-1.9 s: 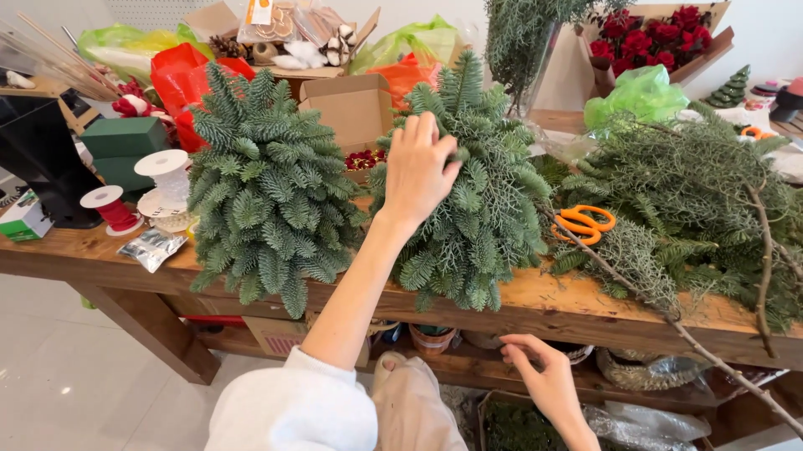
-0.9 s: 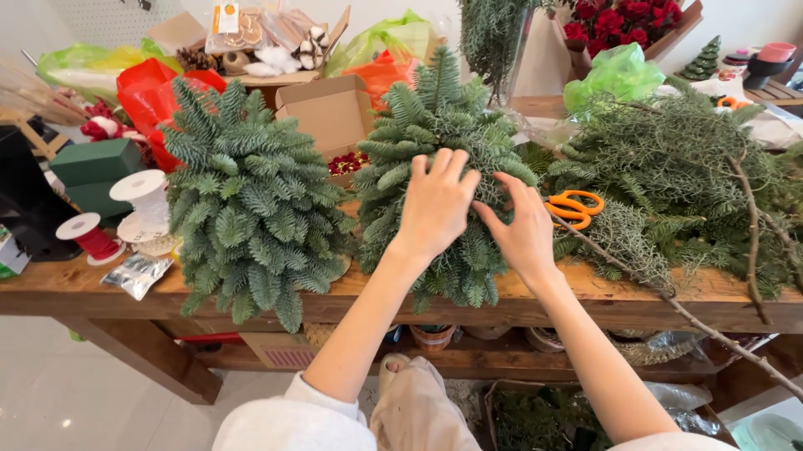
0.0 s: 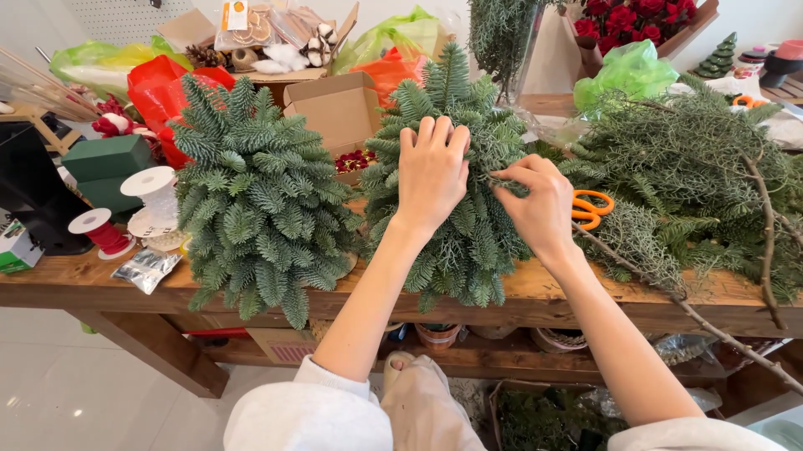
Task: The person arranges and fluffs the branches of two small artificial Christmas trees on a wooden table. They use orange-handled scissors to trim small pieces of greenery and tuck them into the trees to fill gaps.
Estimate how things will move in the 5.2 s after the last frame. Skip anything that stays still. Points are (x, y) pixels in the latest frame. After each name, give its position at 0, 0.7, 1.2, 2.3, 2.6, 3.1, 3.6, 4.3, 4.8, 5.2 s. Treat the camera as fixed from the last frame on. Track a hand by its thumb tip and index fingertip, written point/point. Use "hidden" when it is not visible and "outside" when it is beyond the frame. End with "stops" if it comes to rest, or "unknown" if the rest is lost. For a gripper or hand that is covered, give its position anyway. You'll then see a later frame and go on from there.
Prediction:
small grey-green cypress sprig: (484, 173) (497, 255) (389, 250) (294, 310) (311, 321) (359, 331) (451, 358) (581, 420) (614, 449) outside
left hand: (461, 161)/(460, 155) (471, 257)/(488, 246) (425, 267)/(428, 259) (384, 306)/(379, 301) (369, 336)/(336, 267) (409, 332)/(404, 332) (469, 353)/(465, 360) (552, 393)/(541, 390) (452, 303)/(446, 294) (444, 295)/(442, 294)
right hand: (496, 186)/(498, 178) (506, 285)/(506, 252) (486, 180)/(481, 170) (414, 309)/(411, 303) (418, 317)/(418, 316) (426, 341)/(425, 332) (483, 343)/(481, 333) (550, 379)/(542, 365) (581, 378)/(566, 368) (577, 370)/(555, 372)

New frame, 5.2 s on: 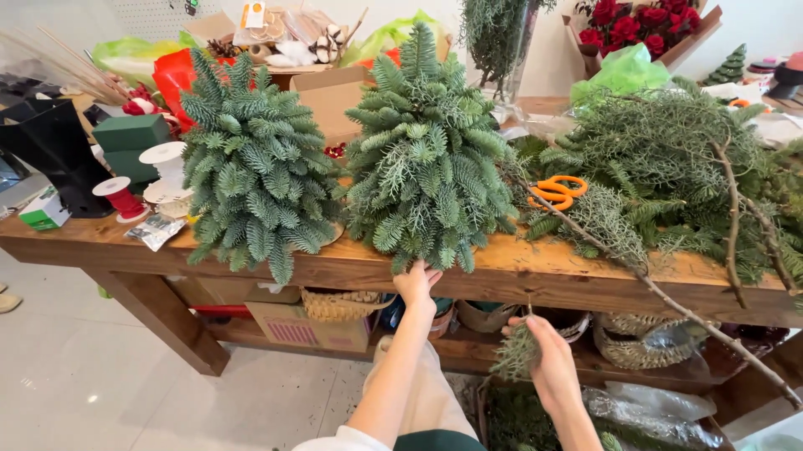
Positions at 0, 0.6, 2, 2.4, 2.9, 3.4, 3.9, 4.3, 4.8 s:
small grey-green cypress sprig: (516, 352) (493, 255) (406, 276) (485, 299) (475, 213) (487, 199) (446, 226) (453, 217) (455, 205)
left hand: (421, 261)/(420, 262) (407, 250)/(388, 237) (377, 224)/(378, 217) (338, 230)/(333, 217) (428, 180)/(438, 168) (436, 191)/(440, 181) (413, 164)/(421, 154) (428, 169)/(433, 159) (433, 148)/(425, 142)
right hand: (528, 319)/(509, 322) (519, 236)/(510, 235) (431, 259)/(424, 259) (483, 265)/(484, 264) (457, 180)/(453, 186) (476, 157)/(471, 163) (426, 184)/(434, 199) (457, 183)/(460, 199) (444, 167)/(462, 187)

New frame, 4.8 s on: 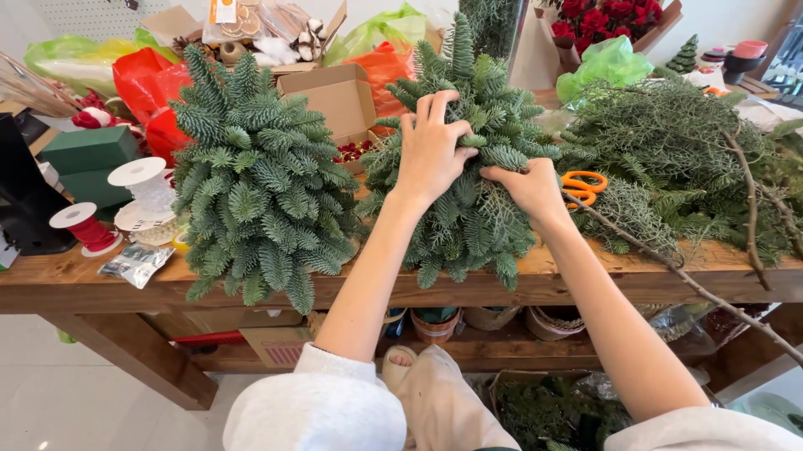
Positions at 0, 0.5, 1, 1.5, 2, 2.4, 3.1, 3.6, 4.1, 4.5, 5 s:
small grey-green cypress sprig: (499, 210) (487, 205) (489, 206) (493, 202) (493, 195) (496, 192) (485, 166) (485, 160) (491, 168) (492, 171) (498, 172)
left hand: (473, 151)/(465, 145) (468, 153)/(462, 144) (471, 159)/(463, 155) (465, 178)/(466, 166) (464, 176)/(466, 169) (453, 199)/(465, 167) (457, 196)/(458, 195) (466, 173)/(465, 164) (468, 150)/(480, 149) (468, 153)/(474, 138) (457, 177)/(473, 158)
right hand: (484, 170)/(507, 191) (481, 163)/(486, 165) (479, 153)/(488, 163) (475, 151)/(484, 161) (470, 152)/(487, 154) (510, 190)/(524, 165) (493, 162)/(497, 160) (519, 138)/(504, 127) (511, 165)/(510, 153) (503, 184)/(503, 171) (525, 174)/(514, 147)

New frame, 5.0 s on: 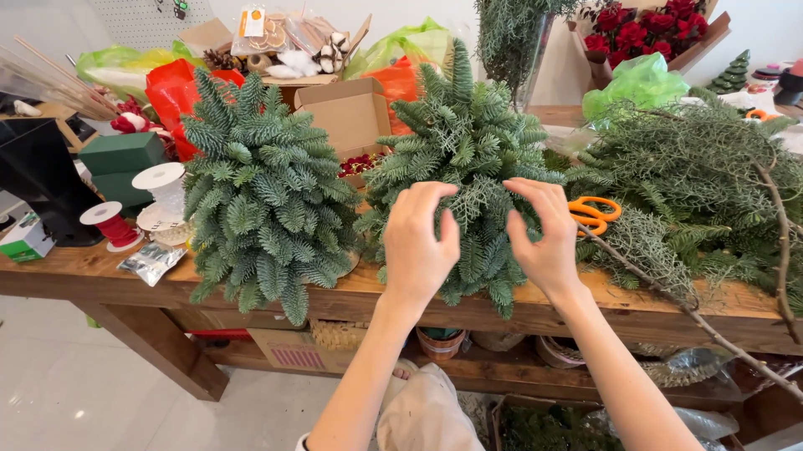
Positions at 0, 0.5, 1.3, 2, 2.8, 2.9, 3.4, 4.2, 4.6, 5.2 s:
small fir Christmas tree with grey-green sprigs: (459, 185) (459, 185) (459, 185) (459, 185) (459, 185) (459, 185) (459, 185) (459, 185) (470, 199) (475, 203)
left hand: (442, 208)/(459, 190) (461, 212)/(463, 196) (467, 185)/(464, 190) (433, 223)/(437, 207) (477, 229)/(452, 202) (456, 218)/(451, 206) (447, 195)/(452, 203) (437, 293)/(414, 300) (459, 308)/(436, 304) (424, 287)/(417, 278)
right hand: (516, 207)/(504, 180) (499, 220)/(508, 173) (504, 186)/(507, 163) (465, 230)/(475, 192) (558, 219)/(541, 216) (564, 240)/(544, 237) (535, 287)/(527, 277) (582, 355)/(569, 349) (559, 361)/(541, 351) (534, 312)/(535, 298)

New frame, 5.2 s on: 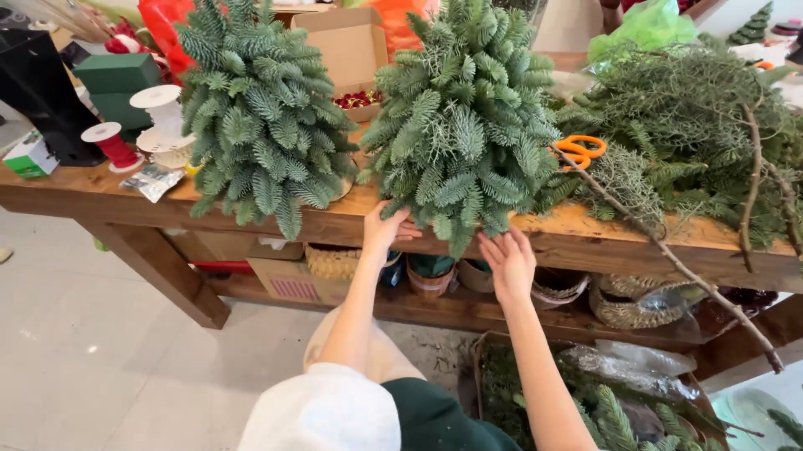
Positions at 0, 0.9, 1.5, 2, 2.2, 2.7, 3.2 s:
left hand: (410, 209)/(404, 202) (384, 209)/(372, 198) (369, 212)/(360, 216) (361, 132)/(357, 146) (358, 129)/(359, 136) (357, 115)/(362, 129) (358, 102)/(365, 131)
right hand: (512, 237)/(514, 226) (489, 256)/(505, 237) (491, 260)/(499, 241) (428, 257)/(457, 230) (433, 264)/(459, 227) (539, 231)/(531, 224) (540, 174)/(538, 182)

